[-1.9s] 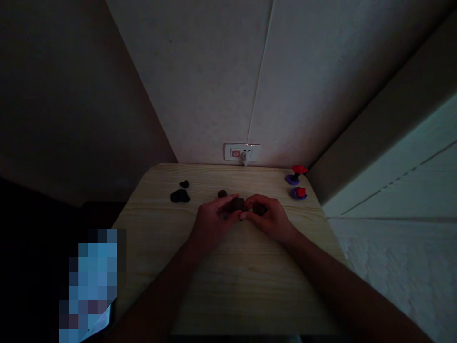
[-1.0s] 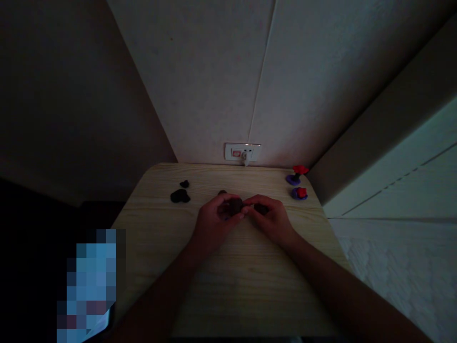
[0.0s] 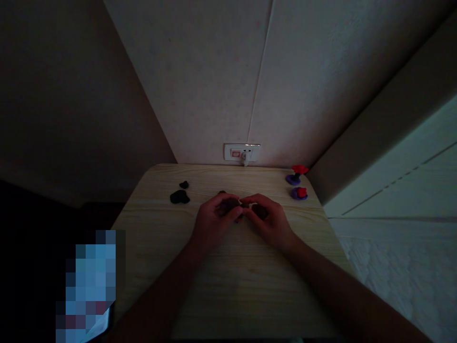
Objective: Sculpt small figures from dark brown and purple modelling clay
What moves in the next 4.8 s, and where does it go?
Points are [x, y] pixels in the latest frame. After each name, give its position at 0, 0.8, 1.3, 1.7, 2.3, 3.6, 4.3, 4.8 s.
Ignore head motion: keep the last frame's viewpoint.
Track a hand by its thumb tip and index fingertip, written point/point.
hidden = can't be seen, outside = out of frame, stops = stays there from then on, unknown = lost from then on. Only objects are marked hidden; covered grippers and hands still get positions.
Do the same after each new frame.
dark brown clay lump: [231, 205] [234, 206] [231, 206] [235, 206] [237, 205] hidden [207, 200] [207, 200]
left hand: [243, 207]/[240, 202] [241, 206]/[237, 199] [242, 207]/[238, 199] [240, 207]/[236, 198] [236, 203]/[233, 194] [232, 208]/[228, 202] [243, 212]/[243, 210] [244, 212]/[239, 210]
right hand: [242, 210]/[240, 204] [243, 206]/[242, 204] [241, 211]/[242, 205] [246, 206]/[245, 202] [249, 202]/[251, 199] [242, 209]/[244, 203] [246, 208]/[245, 213] [247, 208]/[243, 204]

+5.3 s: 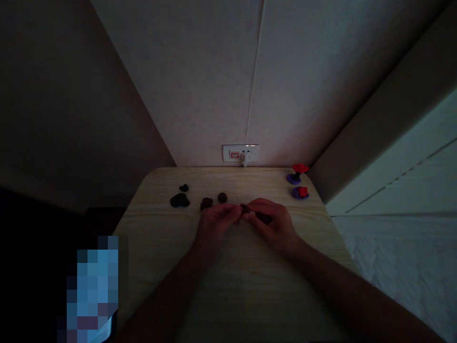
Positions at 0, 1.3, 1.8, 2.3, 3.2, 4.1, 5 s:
left hand: [241, 209]/[243, 214] [243, 212]/[242, 214] [239, 209]/[239, 212] [242, 213]/[243, 210] [245, 214]/[242, 207] [246, 217]/[244, 213] [240, 218]/[243, 214]
right hand: [243, 218]/[239, 216] [245, 221]/[246, 231] [246, 219]/[244, 229] [246, 218]/[237, 216] [247, 218]/[242, 208] [247, 220]/[245, 217] [241, 218]/[245, 218]

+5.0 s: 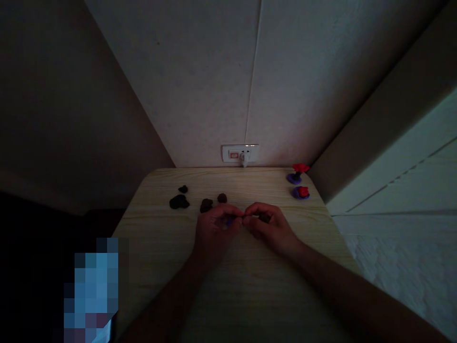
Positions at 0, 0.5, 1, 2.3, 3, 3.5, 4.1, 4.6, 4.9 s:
dark brown clay piece: [264, 218] [264, 218] [262, 222] [267, 219] [254, 218] [250, 210] [251, 208] [257, 209] [258, 203]
right hand: [241, 220]/[245, 220] [240, 222]/[247, 217] [241, 225]/[247, 221] [244, 215]/[241, 215] [250, 206]/[248, 222] [251, 211]/[247, 199] [245, 215]/[242, 202] [253, 199]/[249, 196] [247, 207]/[248, 197]

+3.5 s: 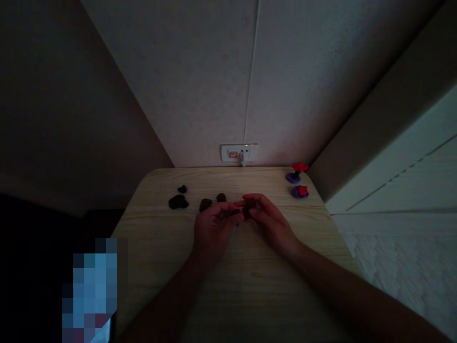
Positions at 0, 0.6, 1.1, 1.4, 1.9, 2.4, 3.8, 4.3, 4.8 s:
dark brown clay piece: [249, 210] [250, 208] [256, 208] [257, 203] [257, 206] [262, 215] hidden [263, 203] [254, 201]
left hand: [243, 214]/[239, 212] [247, 219]/[240, 207] [239, 217]/[239, 211] [240, 217]/[242, 212] [240, 217]/[242, 212] [240, 218]/[243, 213] [264, 244]/[254, 256] [260, 239]/[253, 253] [241, 204]/[241, 207]
right hand: [251, 210]/[246, 199] [244, 215]/[241, 202] [252, 199]/[248, 196] [246, 207]/[247, 197] [246, 212]/[240, 198] [256, 201]/[266, 217] [250, 193]/[264, 211] [258, 182]/[260, 200] [257, 191]/[250, 190]

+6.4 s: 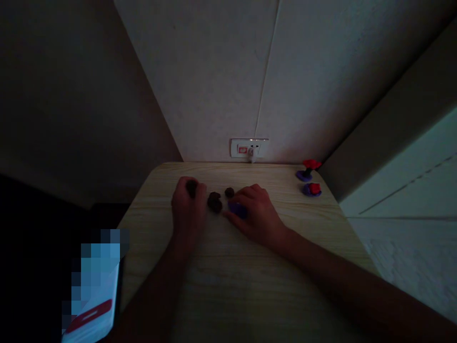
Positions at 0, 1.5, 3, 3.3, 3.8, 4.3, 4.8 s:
dark brown clay lump: [215, 202] [225, 195] hidden [212, 198] hidden hidden hidden
dark brown clay piece: [191, 188] [214, 195] [205, 191] [211, 190] [222, 187] [233, 191] [235, 192]
left hand: [204, 185]/[199, 185] [231, 196]/[221, 193] [212, 192]/[207, 187] [215, 197]/[215, 194] [226, 188]/[223, 177] [234, 194]/[233, 181] [234, 195]/[232, 185]
right hand: [224, 214]/[228, 205] [234, 200]/[234, 201] [235, 201]/[226, 194] [234, 199]/[224, 188] [239, 204]/[239, 197] [237, 201]/[241, 197] [234, 203]/[232, 189]

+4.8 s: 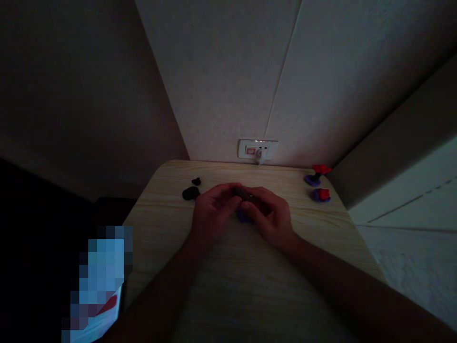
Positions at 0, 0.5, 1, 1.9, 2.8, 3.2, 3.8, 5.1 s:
dark brown clay piece: [243, 194] [240, 195] [242, 193] [240, 201] hidden hidden [234, 199] [244, 198]
flat purple clay piece: [243, 215] [243, 215] [243, 215] [243, 215] [243, 215] [243, 211] [257, 191] hidden
left hand: [243, 198]/[241, 187] [244, 200]/[240, 189] [243, 198]/[239, 184] [238, 197]/[236, 191] [228, 193]/[222, 215] [213, 185]/[209, 209] [239, 197]/[238, 190] [246, 198]/[252, 203]
right hand: [243, 206]/[241, 192] [246, 198]/[241, 196] [251, 197]/[240, 193] [246, 201]/[245, 193] [250, 197]/[246, 197] [235, 217]/[244, 207] [253, 189]/[257, 181] [252, 198]/[243, 189]

